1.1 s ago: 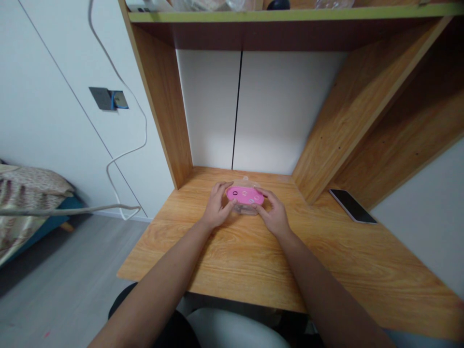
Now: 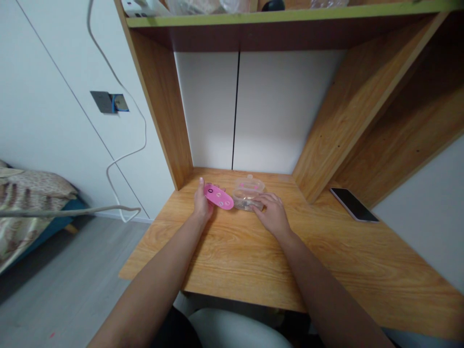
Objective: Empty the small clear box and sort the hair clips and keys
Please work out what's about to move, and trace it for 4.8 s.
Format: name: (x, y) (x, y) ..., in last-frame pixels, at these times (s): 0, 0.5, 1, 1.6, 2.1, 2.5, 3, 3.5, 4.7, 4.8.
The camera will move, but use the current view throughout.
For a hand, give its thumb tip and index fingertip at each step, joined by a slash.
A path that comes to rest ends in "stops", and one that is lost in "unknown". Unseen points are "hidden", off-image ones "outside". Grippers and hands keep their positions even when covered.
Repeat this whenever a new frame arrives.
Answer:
small clear plastic box: (248, 195) (252, 194) (253, 195) (256, 193) (257, 192) (257, 192) (251, 187) (250, 193) (245, 194) (245, 192)
pink oval insert: (219, 197) (222, 204) (226, 197) (204, 192) (195, 189) (193, 193) stops
small black ring: (210, 190) (225, 210) (228, 216) stops
left hand: (202, 177)/(211, 185) (220, 186)/(220, 189) (232, 196)/(231, 195) (189, 182)/(195, 184) (190, 187)/(184, 183) (205, 191)/(195, 177) (237, 200)/(235, 186) (236, 200)/(239, 188) (228, 202)/(239, 191) (232, 203)/(238, 186)
right hand: (251, 205)/(251, 201) (255, 203)/(254, 199) (254, 203)/(254, 199) (257, 202)/(256, 199) (259, 201)/(263, 188) (260, 197)/(274, 187) (257, 199)/(268, 180) (254, 202)/(261, 183) (263, 200)/(258, 197) (263, 199)/(259, 194)

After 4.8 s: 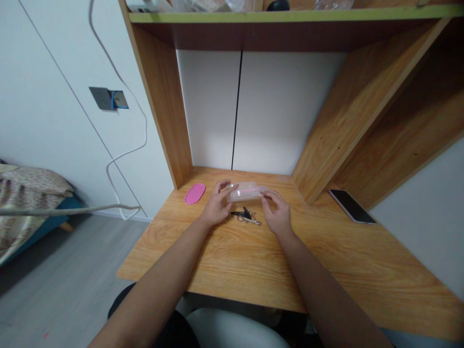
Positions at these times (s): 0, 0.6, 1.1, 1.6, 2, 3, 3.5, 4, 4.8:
small clear plastic box: (245, 192) (246, 189) (237, 184) (242, 188) stops
pink oval insert: (195, 193) (195, 193) (195, 193) (195, 193) (195, 193) (194, 192) (219, 191) (213, 194) (213, 194)
left hand: (232, 202)/(239, 186) (237, 204)/(236, 185) (231, 196)/(229, 185) (232, 198)/(230, 184) (229, 198)/(229, 185) (212, 192)/(207, 184) (220, 198)/(218, 187) (239, 210)/(239, 206) (237, 204)/(237, 207)
right hand: (263, 200)/(259, 194) (258, 202)/(264, 183) (256, 203)/(260, 185) (254, 205)/(253, 188) (255, 204)/(252, 193) (258, 203)/(256, 193) (259, 204)/(254, 200) (246, 213)/(247, 208) (244, 220)/(244, 213)

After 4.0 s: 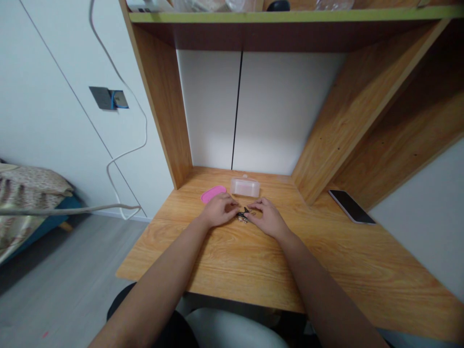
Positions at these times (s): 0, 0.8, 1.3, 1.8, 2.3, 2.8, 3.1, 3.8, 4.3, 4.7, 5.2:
black snap hair clip: (240, 214) (240, 205) (237, 197) (241, 197) (242, 196) (245, 200) (246, 203) (245, 203) (238, 190) (231, 187) (225, 185)
black snap hair clip: (246, 211) (249, 217) (249, 215) (253, 205) (256, 204) (248, 207) (248, 207) (249, 201) (256, 194) (260, 190) (256, 190)
left hand: (239, 210)/(239, 206) (237, 205)/(237, 207) (232, 199)/(237, 198) (237, 203)/(242, 200) (236, 200)/(239, 197) (240, 206)/(242, 204) (241, 208)/(242, 206) (243, 208)/(244, 209) (241, 199)/(240, 201) (239, 196)/(238, 199) (229, 193)/(229, 202)
right hand: (246, 214)/(247, 208) (244, 221)/(244, 213) (246, 217)/(243, 215) (250, 207)/(249, 204) (254, 204)/(249, 202) (253, 205)/(252, 195) (253, 204)/(253, 195) (248, 208)/(247, 200) (252, 201)/(252, 201) (259, 198)/(258, 197) (256, 200)/(258, 197)

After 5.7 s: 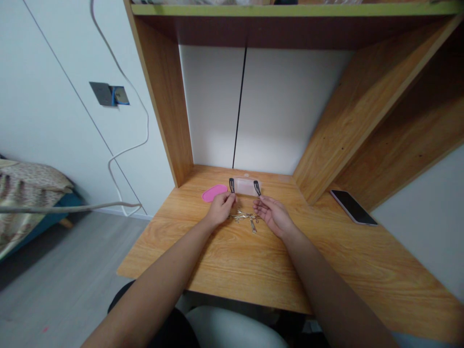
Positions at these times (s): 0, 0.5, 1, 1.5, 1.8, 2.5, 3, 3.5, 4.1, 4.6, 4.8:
black snap hair clip: (232, 186) (235, 184) (236, 184) (246, 192) (252, 197) (247, 198) (241, 194) (237, 189) (231, 186) (234, 185) (238, 189)
black snap hair clip: (257, 188) (261, 187) (259, 187) (252, 191) (247, 198) (241, 198) (234, 193) (229, 190) (229, 189) (230, 188) (234, 190)
left hand: (235, 194)/(236, 204) (237, 193)/(241, 200) (237, 194)/(241, 199) (243, 202)/(244, 208) (247, 207)/(245, 216) (246, 204)/(246, 206) (237, 198)/(242, 197) (233, 195)/(236, 195) (231, 193)/(230, 194) (230, 192)/(232, 189) (231, 193)/(235, 190)
right hand: (260, 197)/(259, 199) (258, 198)/(259, 200) (257, 199)/(257, 200) (253, 202)/(252, 202) (250, 205)/(249, 205) (247, 207)/(246, 207) (253, 203)/(263, 186) (255, 205)/(261, 187) (256, 204)/(260, 190) (257, 204)/(257, 195) (257, 204)/(257, 196)

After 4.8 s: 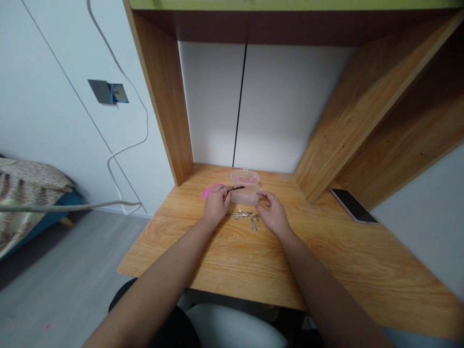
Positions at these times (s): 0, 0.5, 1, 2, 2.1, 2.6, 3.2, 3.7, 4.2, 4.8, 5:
small clear plastic box: (246, 189) (246, 189) (245, 189) (241, 186) (237, 183) (242, 187) (246, 189) stops
left hand: (232, 192)/(236, 188) (233, 193)/(235, 186) (228, 194)/(233, 186) (233, 195)/(234, 190) (231, 194)/(232, 189) (232, 195)/(233, 190) (233, 199)/(235, 191) (229, 197)/(235, 186) (229, 198)/(237, 199) (240, 206)/(243, 207) (249, 213)/(246, 208)
right hand: (257, 203)/(257, 194) (257, 203)/(257, 194) (258, 203)/(257, 194) (256, 203)/(257, 189) (257, 202)/(259, 188) (257, 202)/(255, 198) (251, 209)/(248, 208) (250, 211)/(248, 210) (246, 216)/(245, 214) (246, 211)/(243, 210) (248, 208)/(244, 207)

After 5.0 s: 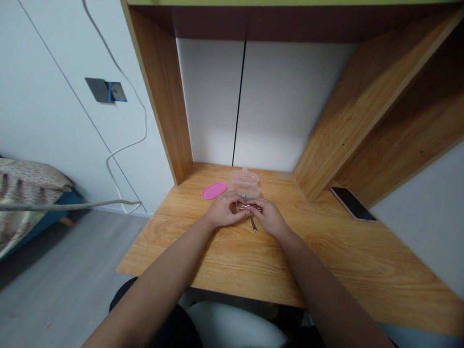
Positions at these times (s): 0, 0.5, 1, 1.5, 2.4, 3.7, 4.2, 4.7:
shiny metal hair clip: (239, 206) (240, 205) (243, 199) (239, 192) (238, 197) (238, 195) (239, 190) (236, 187)
shiny metal hair clip: (250, 206) (251, 204) (260, 194) (263, 192) (262, 199) (263, 194) (264, 193) (267, 193)
left hand: (248, 211)/(245, 207) (243, 209)/(247, 207) (240, 201)/(245, 200) (237, 193)/(243, 191) (236, 200)/(240, 198) (239, 198)/(244, 197) (243, 195)/(243, 187) (242, 193)/(239, 194)
right hand: (247, 207)/(244, 205) (250, 204)/(246, 205) (259, 196)/(259, 189) (262, 194)/(259, 191) (257, 198)/(255, 197) (262, 195)/(260, 193) (260, 195)/(261, 194) (261, 194)/(263, 196)

